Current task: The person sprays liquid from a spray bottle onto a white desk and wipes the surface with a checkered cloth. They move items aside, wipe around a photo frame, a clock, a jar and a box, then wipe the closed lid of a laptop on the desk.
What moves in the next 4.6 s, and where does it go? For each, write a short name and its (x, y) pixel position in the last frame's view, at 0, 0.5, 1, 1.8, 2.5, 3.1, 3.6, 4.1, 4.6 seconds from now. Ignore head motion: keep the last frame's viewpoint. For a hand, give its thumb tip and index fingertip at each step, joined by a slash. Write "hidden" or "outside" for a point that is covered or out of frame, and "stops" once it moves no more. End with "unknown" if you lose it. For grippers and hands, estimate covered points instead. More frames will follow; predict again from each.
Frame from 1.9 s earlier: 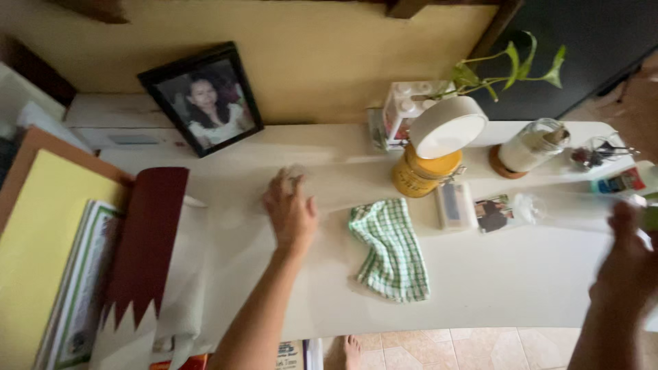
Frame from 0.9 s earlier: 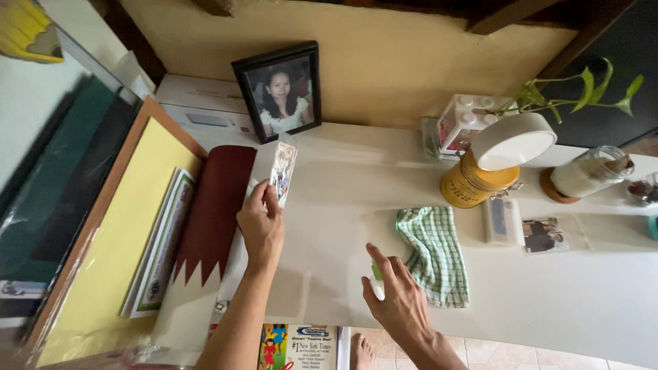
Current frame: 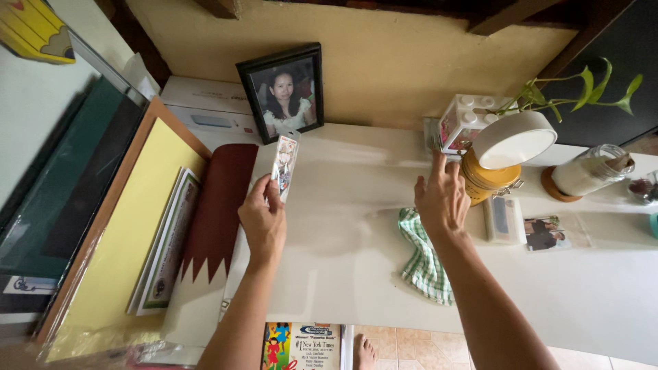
keychain in clear plastic packet: (285, 164) (326, 176) (331, 178) (306, 147) (300, 163) (325, 177) (354, 201) (345, 213) (345, 213)
clear spray bottle with green cap: (486, 272) (550, 268) stops
green checkered cloth: (424, 259) (424, 259) (424, 259) (403, 148) (386, 264) (332, 269) (436, 252) (443, 253) (452, 268)
left hand: (273, 180)/(274, 173) (313, 188)/(315, 185) (319, 191)/(320, 188) (301, 168)/(302, 166) (291, 178)/(292, 175) (311, 191)/(312, 189) (347, 210)/(340, 190) (420, 220)/(415, 218) (470, 196)/(440, 152)
right hand: (421, 178)/(441, 147) (537, 252)/(609, 253) (433, 266)/(452, 236) (395, 141)/(400, 127) (390, 298)/(367, 264) (314, 288)/(298, 261) (436, 263)/(430, 240) (471, 252)/(428, 234) (431, 287)/(427, 257)

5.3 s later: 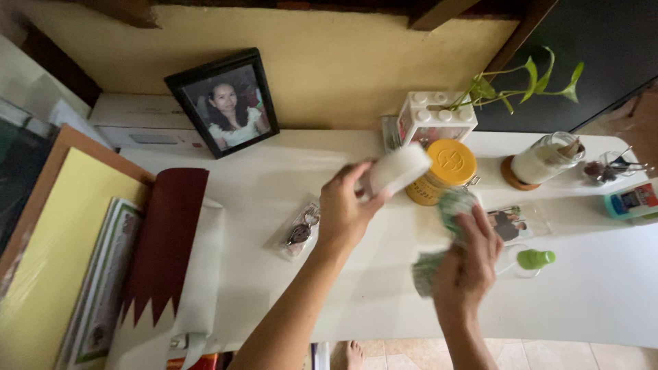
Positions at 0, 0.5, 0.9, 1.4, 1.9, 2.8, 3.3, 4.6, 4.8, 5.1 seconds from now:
green checkered cloth: (448, 236) (419, 221) (399, 271) (365, 241) (395, 268) (421, 187) (369, 163) (384, 246) (378, 248) (378, 248)
round white digital clock: (397, 171) (392, 207) (389, 213) (387, 210) (367, 190) (293, 174) (293, 177) (354, 143) (357, 137) (345, 119)
yellow clasp-lid jar: (443, 172) (443, 172) (443, 172) (443, 172) (443, 172) (372, 167) (354, 189) (360, 182) (360, 182) (354, 159)
left hand: (388, 193)/(376, 161) (389, 229)/(374, 203) (389, 235)/(365, 211) (343, 204)/(374, 206) (370, 198)/(350, 178) (300, 177)/(278, 162) (298, 182)/(280, 168) (363, 146)/(339, 120) (365, 150)/(343, 119) (346, 146)/(326, 114)
right hand: (449, 248)/(449, 220) (433, 205)/(428, 176) (410, 243)/(402, 231) (377, 253)/(361, 227) (408, 237)/(405, 222) (415, 157)/(443, 144) (346, 185)/(357, 140) (365, 261)/(367, 223) (358, 223)/(396, 184) (344, 181)/(380, 151)

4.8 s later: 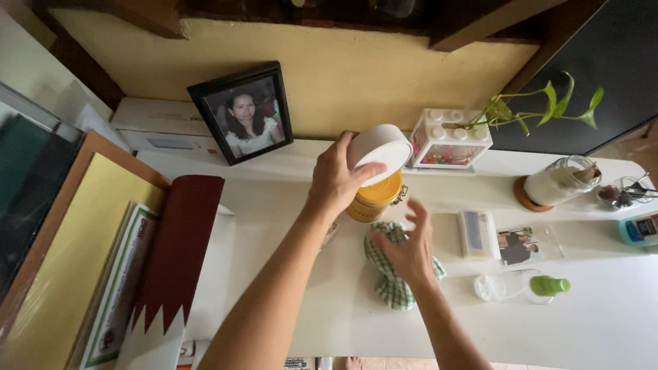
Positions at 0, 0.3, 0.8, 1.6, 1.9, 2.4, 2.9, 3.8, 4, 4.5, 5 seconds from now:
green checkered cloth: (394, 269) (394, 269) (394, 269) (394, 269) (394, 269) (394, 269) (394, 269) (420, 257) (424, 255) (327, 218) (405, 211)
round white digital clock: (379, 153) (366, 134) (362, 124) (367, 111) (365, 99) (374, 98) (380, 100) stops
yellow clasp-lid jar: (374, 195) (370, 173) (362, 163) (365, 151) (362, 142) (369, 139) stops
black photo frame with portrait: (243, 114) (243, 114) (243, 114) (243, 114) (243, 114) (243, 114) (243, 114) (256, 143) (284, 203) (365, 285) (356, 263)
left hand: (385, 166)/(364, 134) (365, 160)/(346, 128) (366, 134)/(357, 113) (357, 137)/(344, 109) (355, 124)/(341, 90) (362, 134)/(338, 90) (342, 127)/(310, 97) (229, 143)/(225, 140) (244, 203)/(244, 201) (342, 251)/(341, 249) (319, 246)/(325, 244)
right hand: (370, 237)/(410, 200) (357, 194)/(394, 166) (347, 183)/(386, 159) (346, 163)/(389, 143) (342, 155)/(381, 138) (350, 152)/(390, 133) (378, 180)/(404, 153) (436, 248)/(416, 235) (439, 245)/(434, 233) (346, 218)/(344, 204) (412, 212)/(422, 198)

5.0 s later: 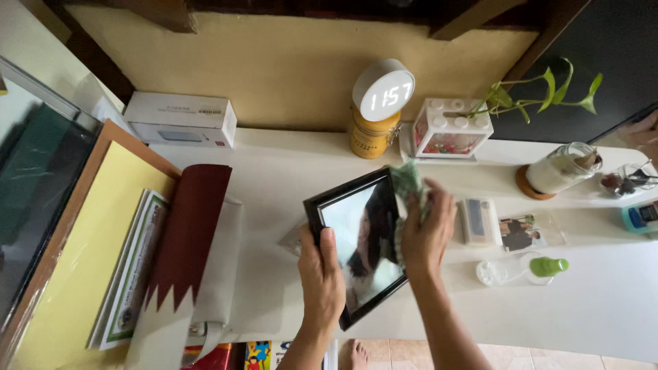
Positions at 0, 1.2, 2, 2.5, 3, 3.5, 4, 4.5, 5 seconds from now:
green checkered cloth: (409, 195) (399, 230) (361, 265) (354, 276) (389, 226) (403, 217) (314, 148) (342, 177) (348, 177)
black photo frame with portrait: (362, 245) (330, 213) (344, 211) (344, 205) (349, 211) (239, 150) (230, 101) (279, 115) (277, 112)
left hand: (327, 228)/(333, 227) (290, 196)/(301, 204) (314, 201)/(320, 199) (292, 197)/(299, 190) (319, 208)/(325, 202) (215, 175)/(204, 165) (210, 128)/(203, 119) (248, 115)/(246, 103) (254, 118)/(241, 100)
right hand: (416, 197)/(425, 184) (404, 245)/(398, 226) (368, 279)/(362, 253) (363, 306)/(345, 298) (399, 220)/(398, 188) (394, 229)/(395, 206) (293, 155)/(286, 139) (352, 195)/(333, 187) (357, 194)/(341, 184)

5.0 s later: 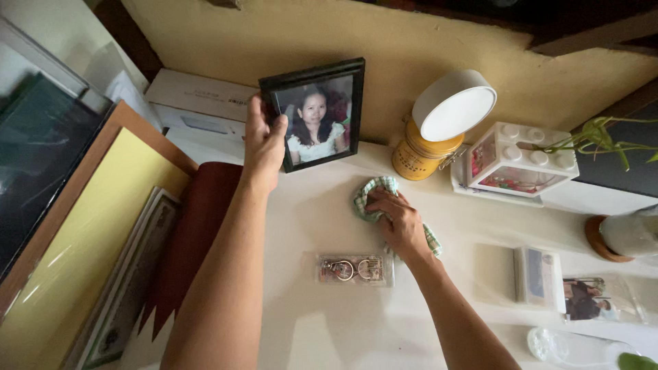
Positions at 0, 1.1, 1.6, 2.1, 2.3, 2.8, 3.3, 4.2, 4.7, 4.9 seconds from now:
keychain in clear plastic packet: (354, 269) (349, 283) (351, 245) (448, 313) stops
green checkered cloth: (386, 203) (445, 243) (365, 282) (353, 273) (351, 267) (350, 265) (367, 274) (368, 274) (488, 218) (455, 197)
black photo frame with portrait: (314, 115) (311, 115) (311, 115) (311, 115) (311, 119) (396, 176) (450, 178) (444, 165) (446, 192) (456, 192)
left hand: (285, 117)/(274, 95) (352, 273)/(340, 232) (344, 230)/(337, 224) (329, 168)/(292, 145) (287, 118)/(253, 104) (357, 164)/(352, 156) (411, 165)/(396, 162) (402, 156)/(386, 136) (409, 182)/(403, 178) (415, 191)/(411, 184)
right hand: (387, 219)/(371, 206) (428, 252)/(423, 228) (351, 302)/(342, 276) (336, 294)/(328, 265) (341, 284)/(333, 255) (340, 284)/(334, 253) (330, 282)/(337, 255) (328, 285)/(334, 258) (488, 224)/(503, 215) (455, 200)/(475, 183)

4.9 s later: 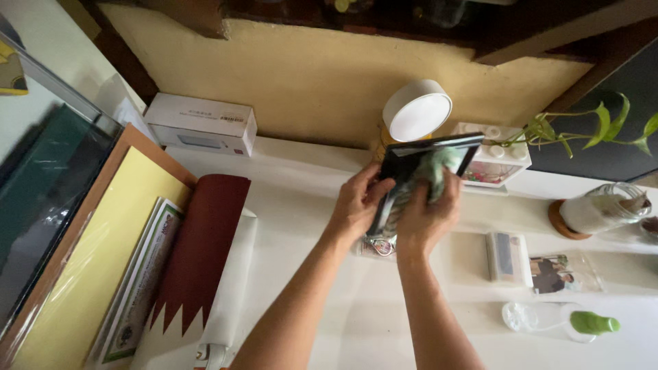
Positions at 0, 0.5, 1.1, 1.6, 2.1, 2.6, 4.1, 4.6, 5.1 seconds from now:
green checkered cloth: (424, 185) (454, 179) (384, 252) (364, 245) (363, 246) (368, 247) (384, 224) (304, 244) (337, 264)
black photo frame with portrait: (424, 180) (428, 177) (420, 166) (409, 158) stops
white cardboard box: (200, 124) (200, 124) (200, 124) (200, 124) (203, 122) (227, 148) (343, 247) (350, 250) (352, 243)
left hand: (389, 182)/(386, 177) (395, 179)/(395, 165) (386, 158)/(383, 155) (290, 150)/(277, 132) (261, 160)/(256, 153) (273, 163)/(276, 138) (342, 272)/(309, 207) (277, 276)/(253, 241) (291, 249)/(274, 224)
right hand: (424, 187)/(439, 171) (451, 185)/(455, 171) (397, 240)/(394, 231) (383, 239)/(379, 226) (380, 240)/(375, 225) (389, 241)/(383, 227) (385, 247)/(396, 219) (290, 263)/(278, 242) (297, 284)/(286, 274)

